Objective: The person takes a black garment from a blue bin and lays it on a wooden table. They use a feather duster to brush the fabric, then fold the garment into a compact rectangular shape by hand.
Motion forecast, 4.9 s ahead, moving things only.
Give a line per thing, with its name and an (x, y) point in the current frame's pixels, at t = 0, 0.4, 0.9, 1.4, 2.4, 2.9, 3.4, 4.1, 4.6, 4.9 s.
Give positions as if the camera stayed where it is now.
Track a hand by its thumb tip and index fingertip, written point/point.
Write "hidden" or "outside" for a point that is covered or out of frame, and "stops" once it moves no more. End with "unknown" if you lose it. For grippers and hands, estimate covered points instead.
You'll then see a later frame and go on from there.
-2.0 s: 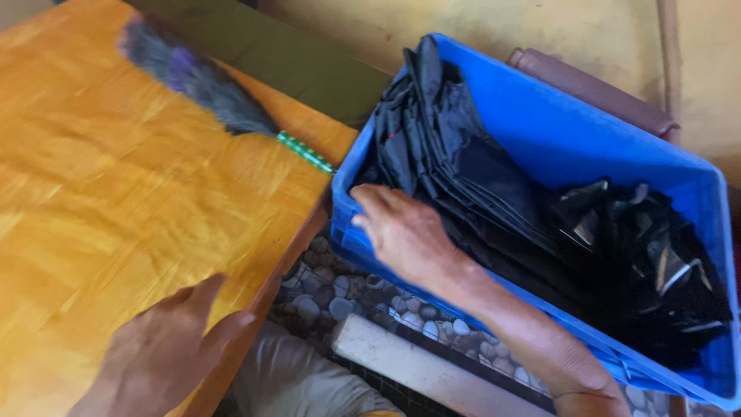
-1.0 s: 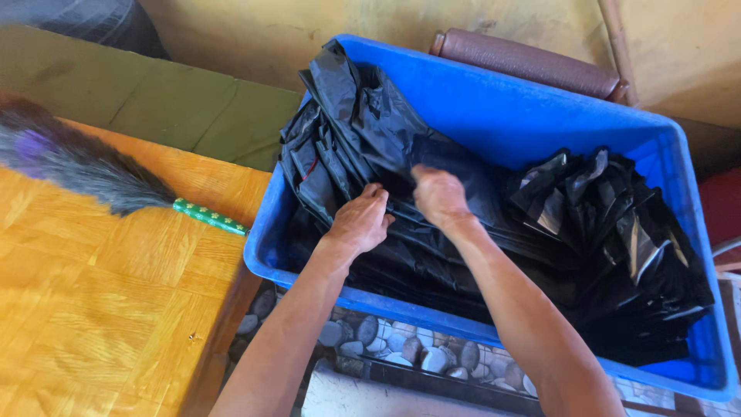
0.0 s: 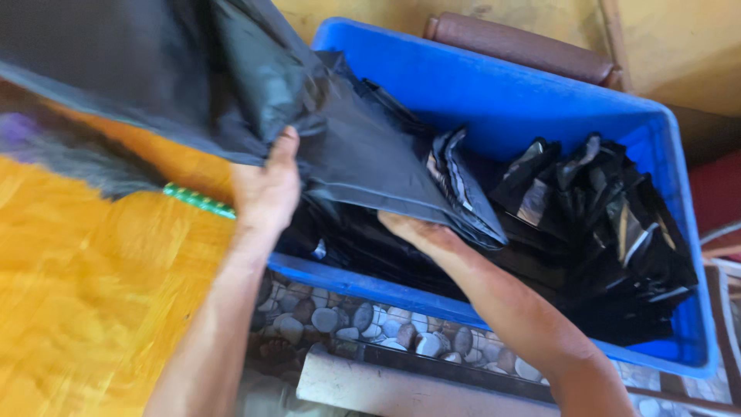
black garment with red stripe: (284, 122) (9, 290) outside outside outside outside outside outside stops
feather duster with green handle: (93, 162) (93, 162) (93, 162) (93, 162) (192, 96) (44, 99) (165, 137) outside (84, 235) (50, 251)
left hand: (279, 133)/(267, 117) outside outside outside outside outside outside outside outside unknown
right hand: (359, 201)/(371, 203) (249, 207)/(256, 200) (103, 230)/(98, 221) (65, 243)/(49, 232) (203, 201)/(229, 185) outside (173, 306)/(134, 270) outside (131, 399)/(65, 383) outside

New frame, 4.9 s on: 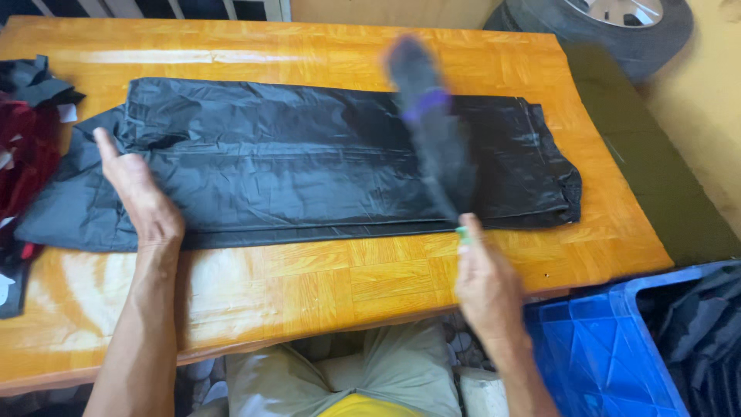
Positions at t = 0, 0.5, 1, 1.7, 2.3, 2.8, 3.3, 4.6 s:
black garment with red stripe: (307, 164) (307, 164) (307, 164) (330, 170) (292, 167) (298, 179) (321, 172) (322, 179)
feather duster with green handle: (440, 145) (452, 174) (638, 195) (660, 211) (412, 213) (579, 230) (397, 138) (518, 208)
left hand: (130, 169)/(98, 143) (220, 179)/(190, 137) (292, 238)/(287, 208) (276, 209)/(280, 201) (266, 72)/(256, 79) (275, 93)/(266, 98) (285, 102)/(275, 103) (289, 103)/(280, 96)
right hand: (469, 258)/(468, 224) (493, 291)/(490, 256) (612, 305)/(634, 284) (565, 327)/(576, 312) (501, 324)/(495, 298) (589, 323)/(600, 314) (446, 227)/(441, 195) (544, 312)/(551, 285)

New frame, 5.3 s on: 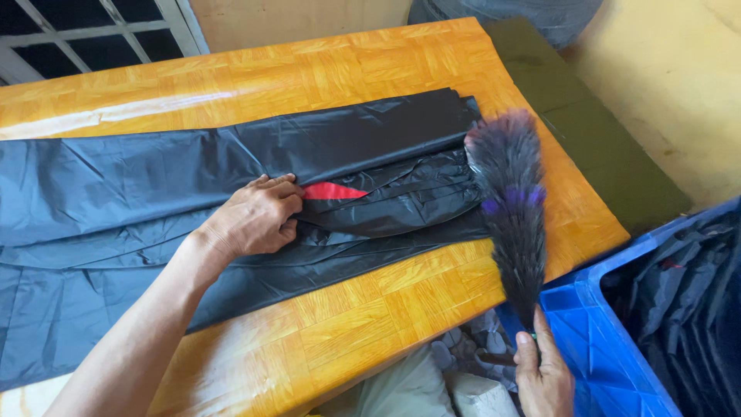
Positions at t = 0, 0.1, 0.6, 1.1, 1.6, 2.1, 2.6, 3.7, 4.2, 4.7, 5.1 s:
black garment with red stripe: (232, 208) (236, 211) (253, 229) (271, 210) (252, 215) (253, 205) (252, 213) (256, 213) (247, 219) (261, 196) (243, 203)
feather duster with green handle: (515, 226) (521, 225) (379, 235) (578, 198) (469, 197) (281, 255) (71, 301) (590, 197) (558, 201) (307, 262) (498, 185)
left hand: (291, 229)/(296, 219) (291, 218)/(292, 219) (278, 170)/(295, 158) (278, 157)/(288, 164) (266, 152)/(279, 157) (281, 148)/(283, 156) (275, 151)/(277, 163) (309, 272)/(302, 233) (280, 191)/(281, 180) (272, 148)/(277, 150) (274, 151)/(269, 153)
right hand: (527, 343)/(539, 313) (527, 342)/(541, 315) (474, 357)/(470, 322) (579, 291)/(584, 262) (533, 320)/(530, 285) (377, 352)/(361, 318) (261, 332)/(236, 304) (579, 334)/(599, 304) (561, 351)/(577, 321) (421, 336)/(402, 303) (541, 305)/(545, 272)

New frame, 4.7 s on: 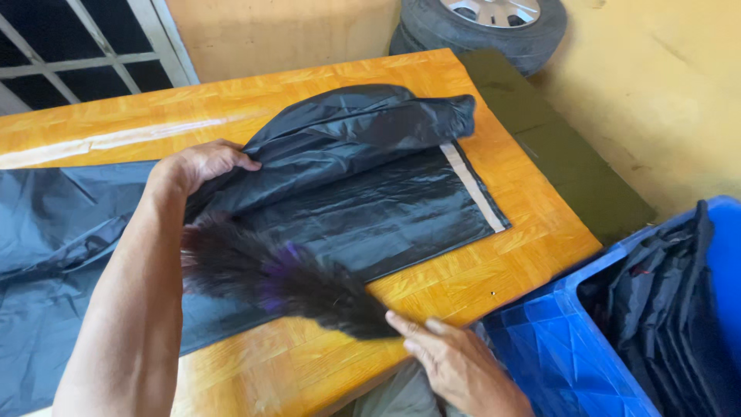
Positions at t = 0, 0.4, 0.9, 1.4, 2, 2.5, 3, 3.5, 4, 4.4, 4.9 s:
black garment with red stripe: (249, 220) (231, 228) (236, 225) (242, 223) (262, 237) (253, 245) (226, 248) (225, 246) (235, 244) stops
feather duster with green handle: (295, 284) (476, 203) (231, 277) (244, 273) (579, 180) (407, 151) (480, 178) (518, 170) (406, 130) (431, 176) (219, 269)
left hand: (260, 174)/(264, 176) (262, 177)/(257, 179) (269, 177)/(255, 170) (266, 179)/(252, 175) (271, 231)/(271, 207) (276, 232)/(265, 188) (225, 194)/(206, 165) (208, 237)/(211, 236) (233, 254)/(215, 209) (231, 251)/(196, 205) (195, 247)/(109, 203)
right hand: (409, 352)/(390, 320) (522, 316)/(524, 283) (319, 337)/(300, 304) (351, 350)/(319, 308) (580, 301)/(602, 272) (464, 281)/(463, 238) (508, 277)/(515, 245) (530, 268)/(540, 244) (438, 282)/(445, 242) (482, 275)/(465, 241) (326, 307)/(301, 281)

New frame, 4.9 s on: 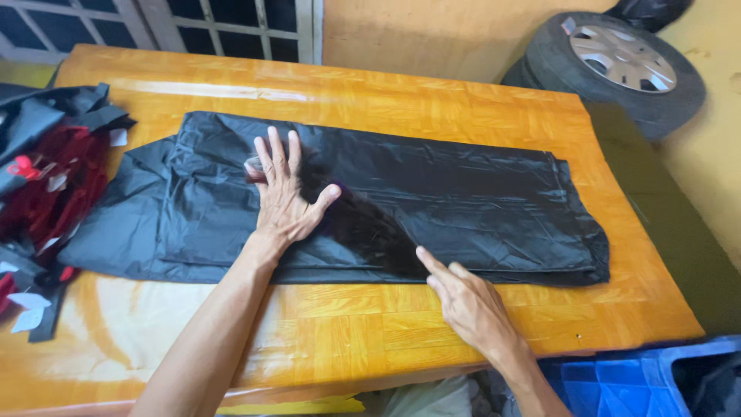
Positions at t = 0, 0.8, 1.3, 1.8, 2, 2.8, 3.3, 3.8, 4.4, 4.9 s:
feather duster with green handle: (353, 222) (283, 206) (584, 211) (652, 220) (646, 236) stops
left hand: (342, 197)/(294, 140) (341, 207)/(305, 138) (356, 215)/(332, 166) (359, 214)/(333, 164) (359, 216)/(333, 166) (348, 191)/(311, 157) (365, 171)/(344, 137) (362, 173)/(339, 136) (327, 290)/(345, 268) (299, 264)/(310, 248)
right hand: (433, 287)/(415, 257) (382, 269)/(362, 243) (598, 307)/(602, 280) (616, 275)/(652, 263) (489, 232)/(503, 202) (397, 195)/(406, 166) (364, 175)/(374, 144) (365, 178)/(373, 146) (382, 279)/(376, 221) (401, 271)/(390, 250)

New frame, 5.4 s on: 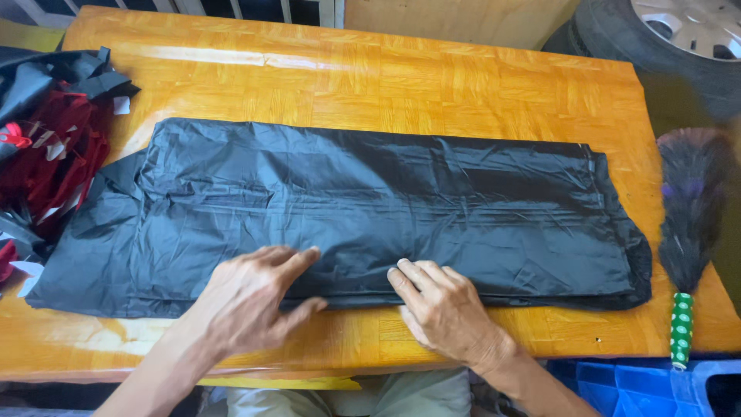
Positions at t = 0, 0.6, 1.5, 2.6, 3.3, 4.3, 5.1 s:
left hand: (325, 310)/(316, 258) (375, 226)/(368, 183) (390, 188)/(364, 144) (299, 163)/(222, 127) (303, 162)/(219, 126) (306, 165)/(252, 122) (308, 163)/(252, 124)
right hand: (405, 306)/(393, 278) (373, 189)/(371, 162) (479, 154)/(501, 139) (527, 158)/(562, 147) (532, 160)/(564, 150) (367, 181)/(386, 146) (539, 167)/(570, 154)

